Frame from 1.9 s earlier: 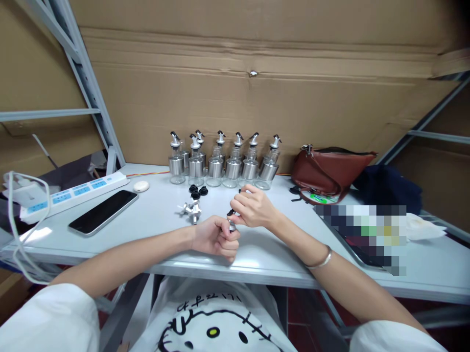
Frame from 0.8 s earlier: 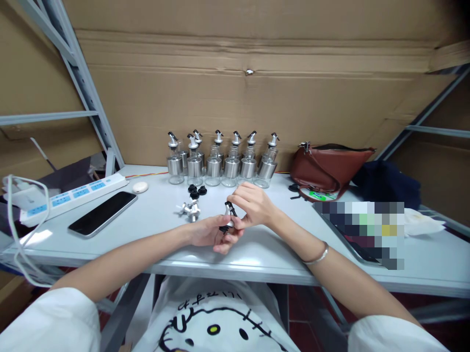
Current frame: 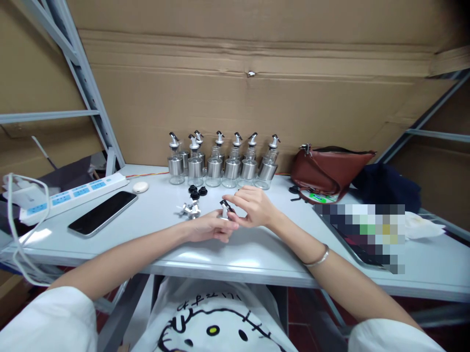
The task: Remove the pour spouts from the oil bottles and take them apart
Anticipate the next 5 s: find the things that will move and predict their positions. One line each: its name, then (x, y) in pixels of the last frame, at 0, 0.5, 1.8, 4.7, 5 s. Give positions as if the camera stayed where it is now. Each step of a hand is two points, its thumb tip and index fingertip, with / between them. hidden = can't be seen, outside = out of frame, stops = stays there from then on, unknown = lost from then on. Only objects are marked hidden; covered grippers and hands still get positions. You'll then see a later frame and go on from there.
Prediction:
silver pour spout body: (225, 213) (229, 214) (227, 218) hidden (177, 305)
black flip lever: (227, 205) (230, 209) (227, 212) (245, 193) (244, 194)
left hand: (242, 227)/(228, 225) (247, 232)/(235, 231) (236, 238)/(228, 232) unknown
right hand: (228, 213)/(224, 202) (230, 221)/(226, 206) (226, 219)/(232, 218) (252, 192)/(245, 195) (250, 177)/(256, 195)

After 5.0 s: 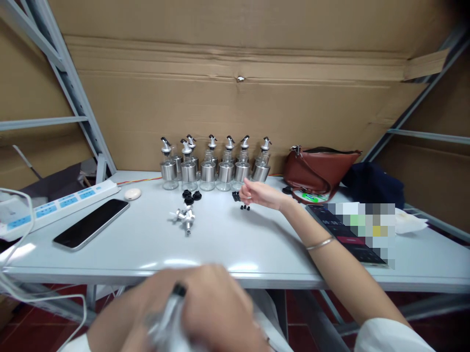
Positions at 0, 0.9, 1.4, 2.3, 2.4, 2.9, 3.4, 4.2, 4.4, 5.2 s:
silver pour spout body: (167, 323) (224, 204) (224, 211) (218, 219) (217, 220) (213, 226) (213, 226) (213, 226) (216, 227) (218, 201)
small black nozzle cap: (179, 289) (228, 200) (228, 210) (220, 221) (219, 224) (212, 233) (212, 233) (212, 233) (215, 234) hidden
left hand: outside/(253, 325) (239, 215)/(229, 203) (238, 227)/(229, 212) (219, 188)/(260, 238) (213, 180)/(257, 216) (186, 162)/(225, 168) (191, 164)/(223, 171) (231, 214)/(213, 215) (227, 217)/(215, 220) (214, 186)/(213, 200)
right hand: (244, 180)/(250, 198) (260, 176)/(269, 232) (270, 187)/(270, 252) (251, 196)/(248, 249) (258, 190)/(249, 246) (265, 161)/(227, 173) (261, 159)/(226, 177) (249, 165)/(259, 183) (243, 171)/(248, 179) (225, 200)/(229, 207)

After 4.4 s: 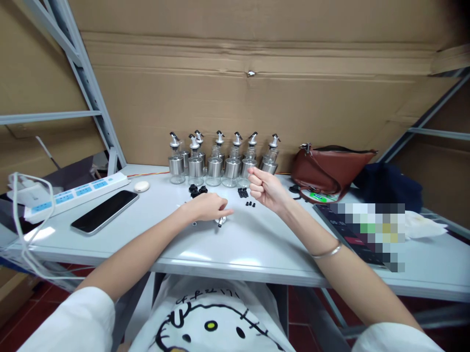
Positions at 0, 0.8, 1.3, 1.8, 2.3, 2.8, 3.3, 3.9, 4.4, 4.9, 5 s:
silver pour spout body: (221, 220) (224, 194) (229, 182) (225, 175) (227, 179) (233, 185) (235, 187) (234, 191) (235, 196) stops
black rubber stopper: hidden hidden (221, 176) (223, 171) (225, 174) (231, 181) (232, 183) (232, 186) (233, 190) stops
small black nozzle cap: (220, 226) hidden hidden hidden hidden (254, 202) (252, 203) (248, 203) stops
left hand: (232, 211)/(219, 214) (220, 180)/(218, 194) (224, 176)/(221, 179) (226, 180)/(223, 181) (227, 182)/(224, 184) (230, 187)/(228, 189) (231, 190)/(229, 192) (232, 193)/(228, 195) (234, 197)/(230, 197) stops
right hand: (250, 167)/(254, 174) (230, 194)/(234, 202) (237, 182)/(236, 189) (241, 173)/(241, 184) (247, 180)/(248, 179) (261, 204)/(252, 204) (256, 210)/(244, 204) (249, 209)/(243, 207) (251, 211)/(245, 205) (251, 211)/(243, 204) (249, 206)/(241, 203)

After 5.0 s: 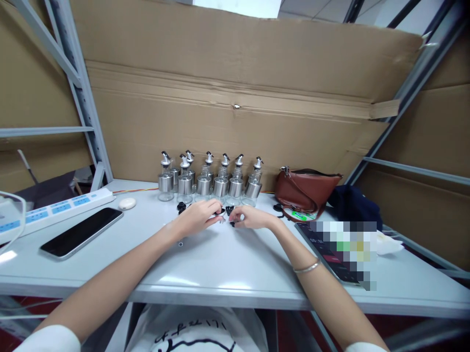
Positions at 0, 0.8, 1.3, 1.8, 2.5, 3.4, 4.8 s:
silver pour spout body: (222, 217) (222, 218) (221, 218) (221, 218) (221, 218) (221, 218) (220, 202)
black rubber stopper: (221, 210) (221, 211) (221, 211) (221, 210) (221, 211) (221, 212) (215, 202)
left hand: (221, 217)/(218, 217) (221, 217)/(217, 217) (222, 217)/(217, 216) (221, 217)/(216, 217) (221, 218)/(216, 218) (222, 218)/(217, 218) (213, 206)/(218, 201)
right hand: (236, 224)/(229, 222) (242, 216)/(234, 220) (238, 219)/(235, 219) (240, 220)/(234, 221) (244, 230)/(231, 224) (238, 224)/(234, 223) (222, 205)/(225, 212)

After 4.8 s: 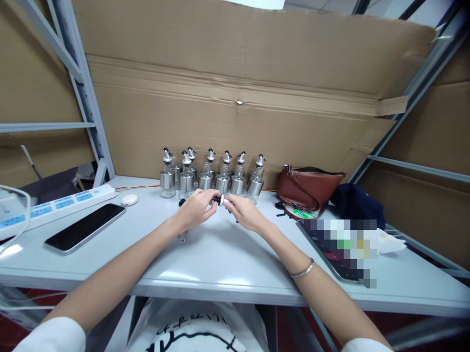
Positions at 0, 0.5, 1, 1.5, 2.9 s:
silver pour spout body: (222, 199) (221, 201) (216, 200) (213, 202) (202, 229)
black rubber stopper: (217, 199) (216, 200) (213, 197) (207, 200) (178, 204)
left hand: (215, 203)/(220, 198) (214, 204)/(218, 200) (212, 196)/(210, 202) (210, 190)/(200, 202) (177, 206)/(180, 204)
right hand: (224, 202)/(227, 209) (223, 203)/(226, 209) (219, 201)/(225, 215) (215, 207)/(220, 209) (209, 231)/(207, 227)

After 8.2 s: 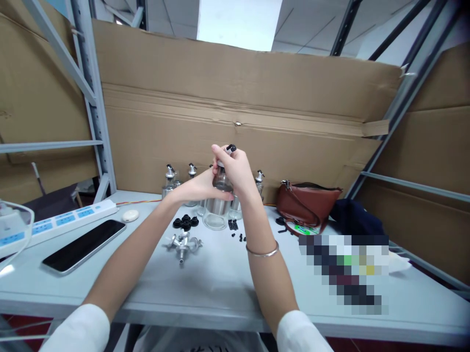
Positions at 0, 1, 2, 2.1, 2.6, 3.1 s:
glass oil bottle with steel sleeve: (219, 200) (219, 217) (185, 196) stops
silver and black pour spout: (226, 155) (229, 167) (273, 155) (272, 156) (270, 156) (253, 165)
left hand: (233, 196)/(234, 178) (220, 200)/(233, 204) (198, 182)/(191, 178) (197, 181)/(190, 177) (199, 184)/(193, 180) (197, 186)/(194, 176)
right hand: (211, 143)/(220, 158) (242, 131)/(240, 161) (303, 124)/(277, 151) (302, 124)/(277, 151) (298, 124)/(273, 149) (237, 154)/(231, 166)

